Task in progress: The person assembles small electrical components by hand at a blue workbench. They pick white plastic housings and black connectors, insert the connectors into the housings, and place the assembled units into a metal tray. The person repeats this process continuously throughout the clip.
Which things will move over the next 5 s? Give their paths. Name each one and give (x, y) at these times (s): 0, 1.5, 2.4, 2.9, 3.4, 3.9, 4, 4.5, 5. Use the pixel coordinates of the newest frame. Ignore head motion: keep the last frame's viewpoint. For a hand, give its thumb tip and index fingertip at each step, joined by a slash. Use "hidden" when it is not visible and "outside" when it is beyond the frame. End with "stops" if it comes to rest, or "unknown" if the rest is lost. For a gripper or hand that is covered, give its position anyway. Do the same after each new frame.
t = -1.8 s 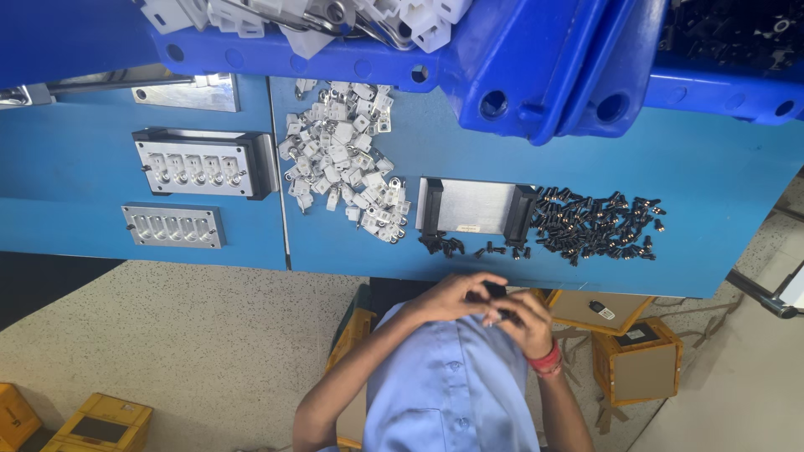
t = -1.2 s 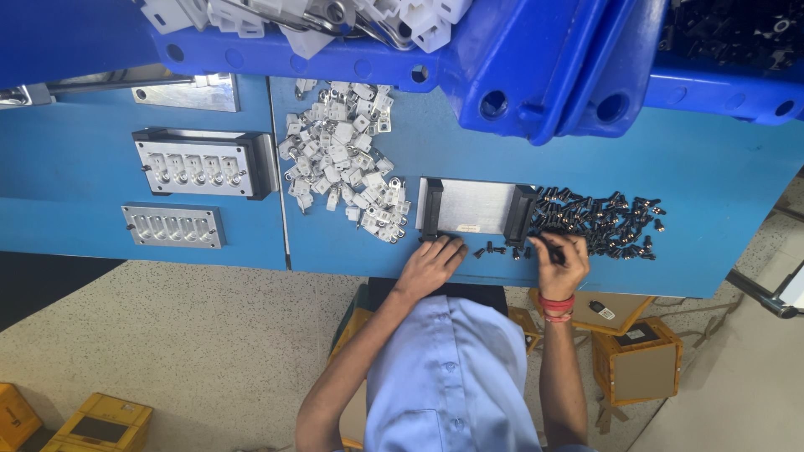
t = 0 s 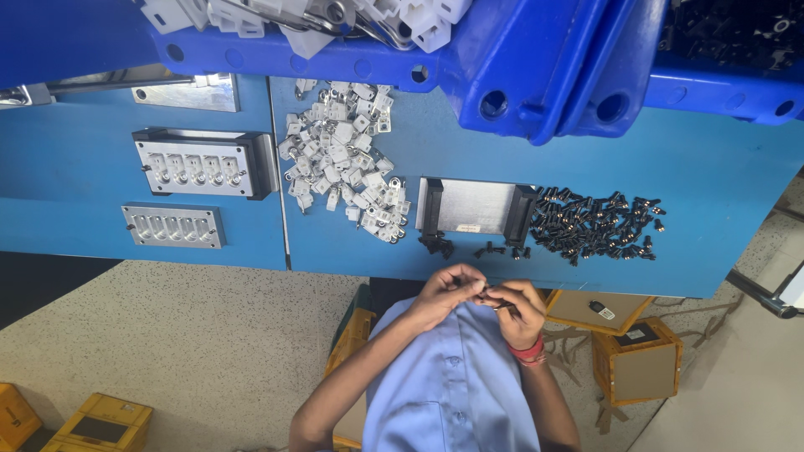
black tweezers: (505, 305) hidden (495, 312) (568, 257) hidden hidden hidden (483, 318) (545, 279)
left hand: (475, 286)/(481, 282) (462, 269)/(466, 259) (473, 307)/(475, 287) (440, 262)/(452, 242) (437, 274)/(436, 261) (441, 273)/(447, 262) (447, 276)/(452, 266) (461, 308)/(464, 275) (445, 273)/(434, 262)
right hand: (494, 297)/(494, 288) (550, 105)/(566, 105) (482, 313)/(483, 296) (553, 245)/(557, 234) (575, 81)/(586, 73) (524, 209)/(522, 204) (493, 262)/(486, 252) (475, 310)/(469, 298) (526, 271)/(535, 260)

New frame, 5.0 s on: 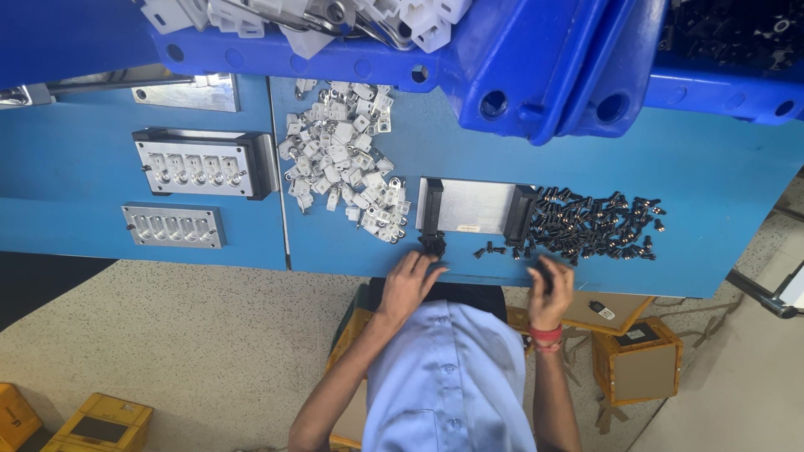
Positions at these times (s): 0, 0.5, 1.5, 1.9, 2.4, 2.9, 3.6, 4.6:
black tweezers: (545, 279) (576, 204) (471, 305) (481, 321) (493, 307) (532, 290) (568, 148) (462, 303)
left hand: (445, 272)/(435, 261) (438, 265)/(433, 259) (454, 284)/(460, 282) (468, 297)/(472, 297) (467, 298)/(470, 306) (441, 269)/(426, 257) (436, 263)/(427, 251) (444, 296)/(439, 279)
right hand: (526, 271)/(536, 259) (560, 191)/(566, 183) (466, 296)/(467, 281) (479, 304)/(485, 291) (479, 310)/(483, 280) (509, 282)/(523, 268) (549, 136)/(552, 130) (451, 304)/(455, 291)

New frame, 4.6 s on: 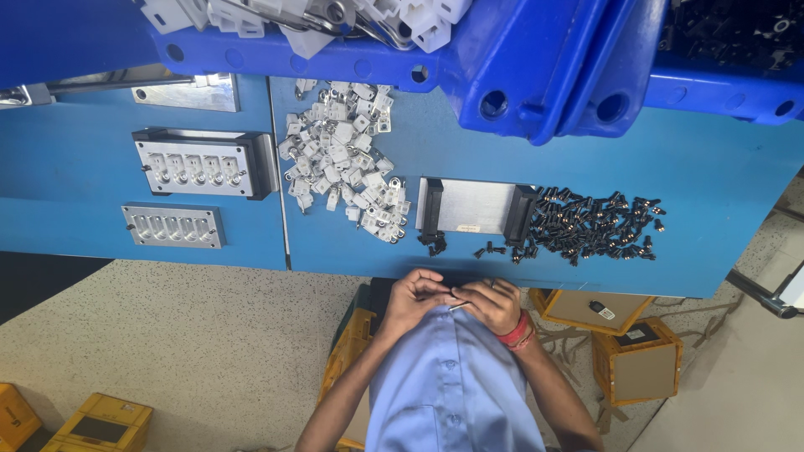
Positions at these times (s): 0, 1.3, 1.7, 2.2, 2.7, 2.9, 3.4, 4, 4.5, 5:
black tweezers: (464, 304) hidden (462, 284) (473, 280) hidden hidden hidden hidden hidden hidden
left hand: (446, 297)/(441, 279) (428, 265)/(425, 252) (429, 277)/(431, 274) (449, 277)/(448, 260) (438, 263)/(441, 251) stops
right hand: (453, 304)/(457, 292) (523, 109)/(528, 98) (460, 270)/(460, 261) (455, 295)/(465, 271) (578, 137)/(583, 124) (571, 144)/(576, 130) (540, 128)/(540, 124) (541, 129)/(543, 114) (490, 134)/(517, 114) (547, 105)/(548, 97)

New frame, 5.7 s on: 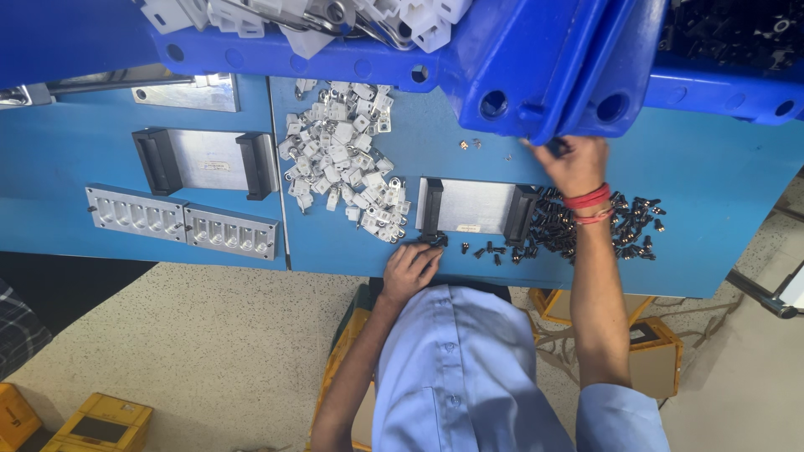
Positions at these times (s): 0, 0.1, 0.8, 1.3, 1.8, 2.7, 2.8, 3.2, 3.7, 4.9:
black tweezers: (553, 147) (523, 151) (525, 150) (525, 178) (469, 301) (477, 305) (477, 305) (479, 299) (533, 256) (502, 217)
small black connector: hidden hidden hidden (428, 269) (453, 298) (462, 305) (464, 305) (461, 296) hidden hidden
left hand: (436, 257)/(437, 249) (436, 257)/(437, 249) (436, 257)/(437, 248) (430, 271)/(433, 260) (446, 295)/(447, 271) (457, 305)/(452, 280) (459, 307)/(454, 282) (460, 295)/(459, 267) (448, 254)/(444, 244) (438, 276)/(436, 265)
right hand: (529, 138)/(538, 127) (506, 152)/(512, 137) (506, 157)/(520, 138) (505, 180)/(511, 172) (463, 303)/(464, 293) (469, 314)/(475, 302) (470, 316)/(476, 303) (469, 303)/(471, 285) (513, 245)/(520, 234) (475, 217)/(482, 206)

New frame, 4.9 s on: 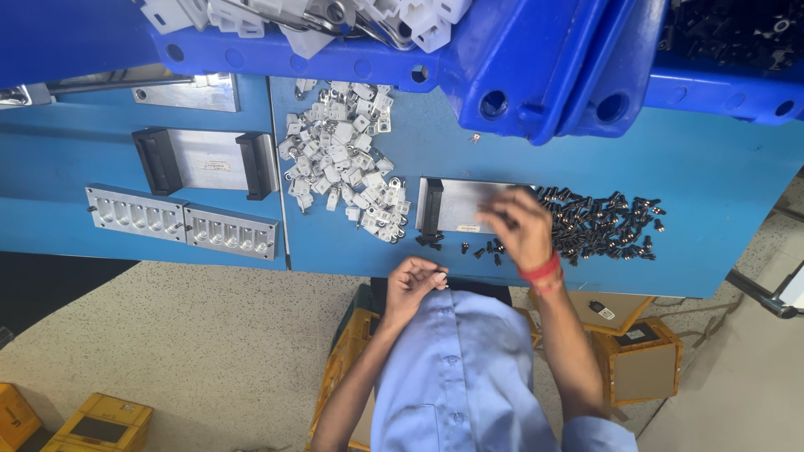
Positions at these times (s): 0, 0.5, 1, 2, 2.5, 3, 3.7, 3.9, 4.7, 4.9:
metal tray with five slots: (231, 234) (231, 234) (231, 234) (231, 234) (231, 234) (231, 234) (231, 234) (231, 233) (480, 222) (478, 218)
black tweezers: (502, 217) (478, 292) (477, 293) (473, 172) (467, 185) (457, 290) (419, 309) (443, 297) (545, 311) (542, 301)
small black connector: (442, 271) (455, 287) (457, 286) hidden hidden hidden hidden hidden hidden hidden
small black connector: hidden hidden hidden (434, 272) (436, 282) (425, 292) hidden hidden hidden hidden
left hand: (438, 276)/(436, 266) (448, 290)/(449, 284) (453, 291)/(453, 272) (427, 272)/(431, 263) (431, 281)/(435, 275) (418, 292)/(422, 282) (302, 277)/(306, 252) (221, 244)/(243, 207) (471, 243)/(507, 183) (473, 249)/(477, 186)
right hand: (475, 217)/(482, 206) (453, 298)/(464, 286) (455, 294)/(464, 280) (465, 177)/(481, 171) (482, 190)/(472, 175) (434, 293)/(437, 286) (405, 324)/(405, 301) (425, 313)/(429, 290) (530, 306)/(535, 297) (532, 299)/(532, 289)

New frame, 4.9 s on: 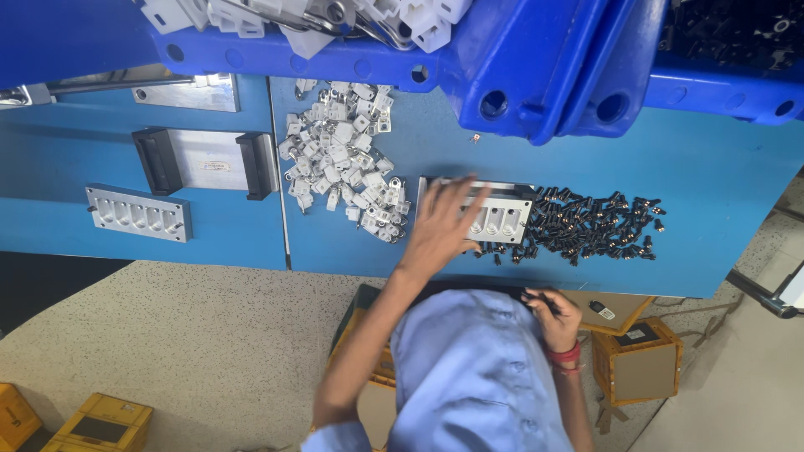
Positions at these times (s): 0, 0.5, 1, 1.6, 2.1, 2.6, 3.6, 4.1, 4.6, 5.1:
black tweezers: (543, 301) (539, 278) (488, 301) (461, 282) (441, 310) (462, 262) (467, 288) (462, 299) (456, 293) (449, 278)
white plastic housing: hidden (388, 232) (405, 254) (431, 288) (424, 291) (446, 247) (445, 215) stops
white plastic housing: hidden hidden hidden (369, 222) (369, 222) (369, 222) (424, 274) (437, 280) (438, 271) (434, 266)
left hand: (473, 249)/(477, 186) (402, 235)/(375, 223) (417, 252)/(400, 251) (436, 291)/(441, 271) (428, 300)/(434, 277) (396, 253)/(372, 231) (425, 279)/(432, 260) (440, 287)/(446, 266) (440, 278)/(446, 258) (440, 289)/(438, 250)
right hand: (533, 299)/(532, 290) (524, 284)/(526, 271) (466, 305)/(469, 292) (467, 303)/(460, 293) (443, 338)/(440, 325) (437, 260)/(449, 237) (450, 282)/(457, 277) (452, 297)/(451, 286) (465, 317)/(459, 307) (447, 291)/(447, 270)

